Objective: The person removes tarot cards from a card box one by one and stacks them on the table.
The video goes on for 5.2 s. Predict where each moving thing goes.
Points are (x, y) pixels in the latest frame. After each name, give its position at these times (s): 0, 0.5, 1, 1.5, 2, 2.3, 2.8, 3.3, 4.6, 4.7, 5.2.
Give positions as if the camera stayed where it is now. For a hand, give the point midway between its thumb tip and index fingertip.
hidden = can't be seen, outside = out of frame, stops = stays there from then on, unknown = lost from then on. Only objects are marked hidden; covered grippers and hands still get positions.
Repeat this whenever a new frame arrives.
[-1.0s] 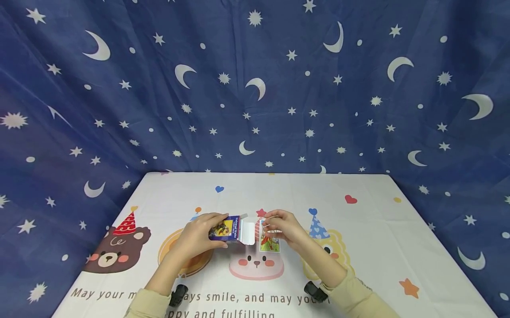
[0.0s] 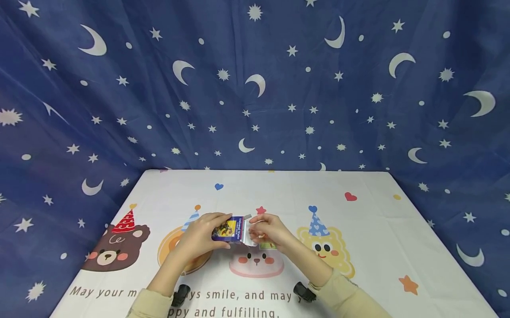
blue tarot card box: (229, 230) (231, 230) (233, 228) (233, 228) (233, 227) (231, 226) hidden hidden (217, 225) stops
tarot card with red figure: hidden hidden hidden (250, 232) (251, 230) (251, 229) (253, 228) (253, 226) (256, 222) (258, 222) (265, 230)
right hand: (249, 226) (247, 227) (248, 229) (250, 227) (251, 226) (252, 225) (255, 223) (260, 222) (271, 221) (272, 222) (275, 218)

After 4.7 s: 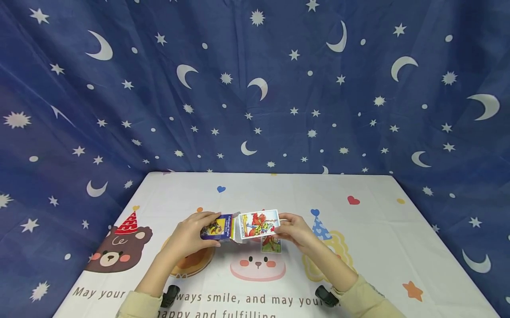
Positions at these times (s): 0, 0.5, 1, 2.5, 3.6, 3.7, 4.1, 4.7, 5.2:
tarot card with red figure: (260, 224) (266, 233) (271, 235) (275, 233) (272, 235) stops

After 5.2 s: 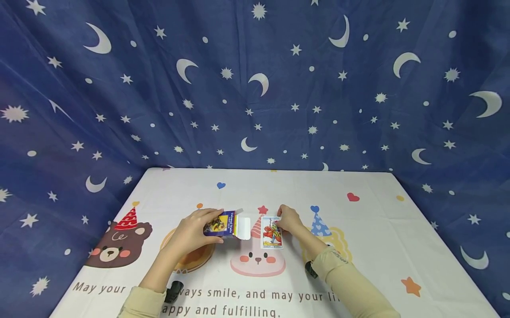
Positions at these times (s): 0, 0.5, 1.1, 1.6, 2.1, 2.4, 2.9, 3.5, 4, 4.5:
blue tarot card box: hidden (219, 223) (218, 224) (221, 224) (224, 223) (227, 223) (228, 225) (229, 224) (232, 226) (233, 226)
right hand: (276, 221) (277, 220) (283, 223) (283, 222) (278, 219) (272, 221) (263, 223) (255, 222) (249, 225) (248, 228)

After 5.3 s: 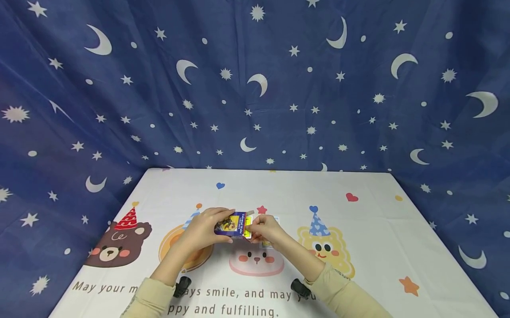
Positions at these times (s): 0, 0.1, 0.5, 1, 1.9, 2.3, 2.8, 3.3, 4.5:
blue tarot card box: (231, 224) (230, 223) (228, 222) (226, 220) (223, 218) stops
yellow tarot card with wands: (248, 227) (248, 227) (248, 225) (249, 223) (253, 220) (256, 220) (263, 225) (272, 230) (272, 217)
left hand: (233, 225) (233, 225) (230, 223) (229, 221) (226, 219) stops
right hand: (247, 229) (247, 229) (248, 227) (252, 225) (263, 224) (268, 220) (272, 215) (272, 212) (279, 208)

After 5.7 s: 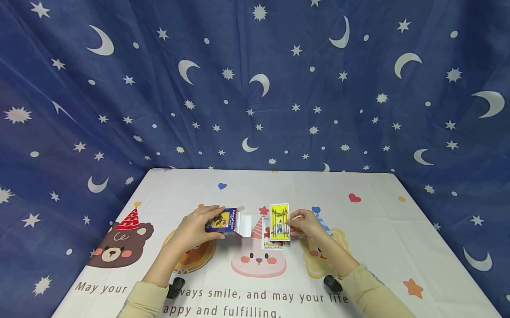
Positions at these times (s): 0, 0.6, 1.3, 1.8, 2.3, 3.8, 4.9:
yellow tarot card with wands: (280, 223) (277, 231) (276, 232) (275, 233) (274, 233) (268, 233) (270, 232)
right hand: (287, 221) (283, 226) (282, 227) (282, 227) (281, 226) (273, 222) (280, 224)

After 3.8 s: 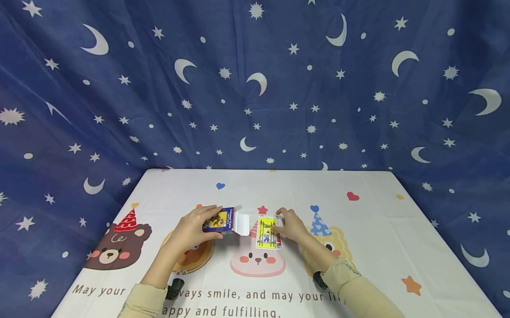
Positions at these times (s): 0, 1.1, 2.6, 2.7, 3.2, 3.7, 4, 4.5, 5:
right hand: (272, 222) (279, 223) (261, 231) (261, 231) (260, 222) (264, 224) (262, 225) (266, 226) (269, 220)

